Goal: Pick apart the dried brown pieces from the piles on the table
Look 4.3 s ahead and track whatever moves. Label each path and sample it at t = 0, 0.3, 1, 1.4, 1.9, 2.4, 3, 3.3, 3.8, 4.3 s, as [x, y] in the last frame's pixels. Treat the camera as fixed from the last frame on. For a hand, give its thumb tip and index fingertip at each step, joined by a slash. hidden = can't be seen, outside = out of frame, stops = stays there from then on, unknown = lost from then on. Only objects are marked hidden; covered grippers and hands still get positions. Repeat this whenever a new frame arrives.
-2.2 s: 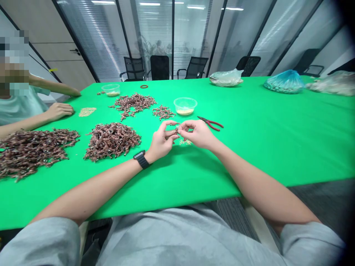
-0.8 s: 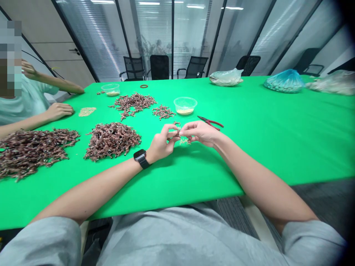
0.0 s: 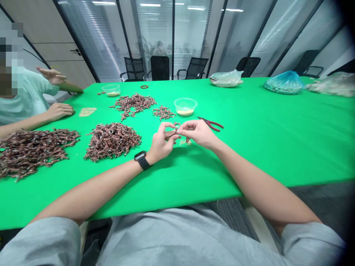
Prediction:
left hand: [180, 136]/[174, 129] [179, 135]/[174, 128] [175, 137]/[178, 127] [174, 135]/[181, 128] [176, 135]/[177, 125] [176, 131]/[172, 118] [178, 133]/[180, 130] [178, 133]/[179, 132] stops
right hand: [176, 132]/[179, 133] [177, 131]/[178, 134] [177, 134]/[180, 138] [176, 134]/[181, 138] [176, 134]/[178, 136] [178, 131]/[182, 132] [179, 130]/[180, 132] [178, 131]/[179, 133] [179, 131]/[181, 137] [182, 135]/[184, 140]

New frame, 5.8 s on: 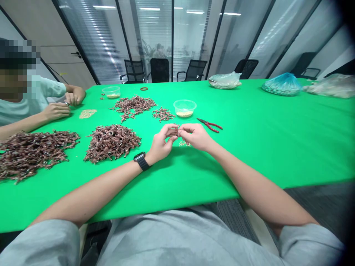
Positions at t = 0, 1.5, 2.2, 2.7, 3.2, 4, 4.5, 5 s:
right hand: [180, 133]/[181, 139] [178, 136]/[180, 141] [178, 131]/[179, 130] [178, 133]/[176, 131] [179, 132]/[177, 133] [179, 131]/[178, 133] [174, 132]/[180, 138] [178, 132]/[179, 134]

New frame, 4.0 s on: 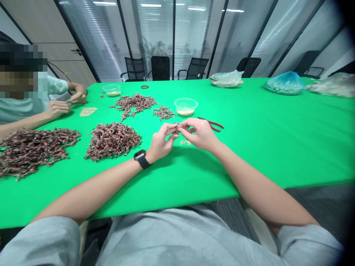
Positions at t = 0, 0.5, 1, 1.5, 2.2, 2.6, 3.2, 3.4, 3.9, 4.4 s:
left hand: [179, 136]/[177, 128] [173, 135]/[181, 130] [177, 136]/[179, 127] [178, 135]/[177, 127] [180, 134]/[176, 126] [180, 135]/[177, 126] [178, 138]/[182, 130] [174, 137]/[184, 133] [178, 136]/[179, 125] [179, 134]/[176, 125]

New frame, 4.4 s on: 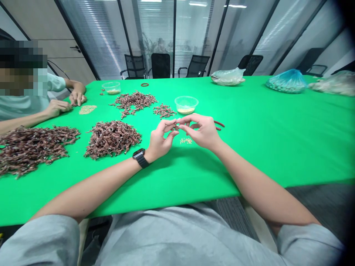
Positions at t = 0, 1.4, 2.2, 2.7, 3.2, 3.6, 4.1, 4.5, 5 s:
right hand: [180, 127]/[177, 123] [178, 128]/[178, 128] [179, 128]/[178, 128] [177, 129]/[179, 132] [179, 127]/[177, 123] [179, 127]/[178, 125] [179, 128]/[177, 129] stops

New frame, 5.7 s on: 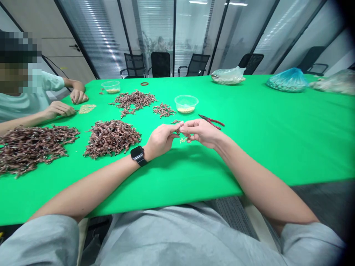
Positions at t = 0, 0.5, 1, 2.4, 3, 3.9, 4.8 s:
left hand: [177, 136]/[182, 128] [179, 133]/[178, 124] stops
right hand: [179, 131]/[183, 134] [181, 128]/[180, 126] [179, 127]/[178, 124] [178, 127]/[177, 123] [177, 128]/[178, 130] [180, 126]/[177, 124] [181, 128]/[177, 128]

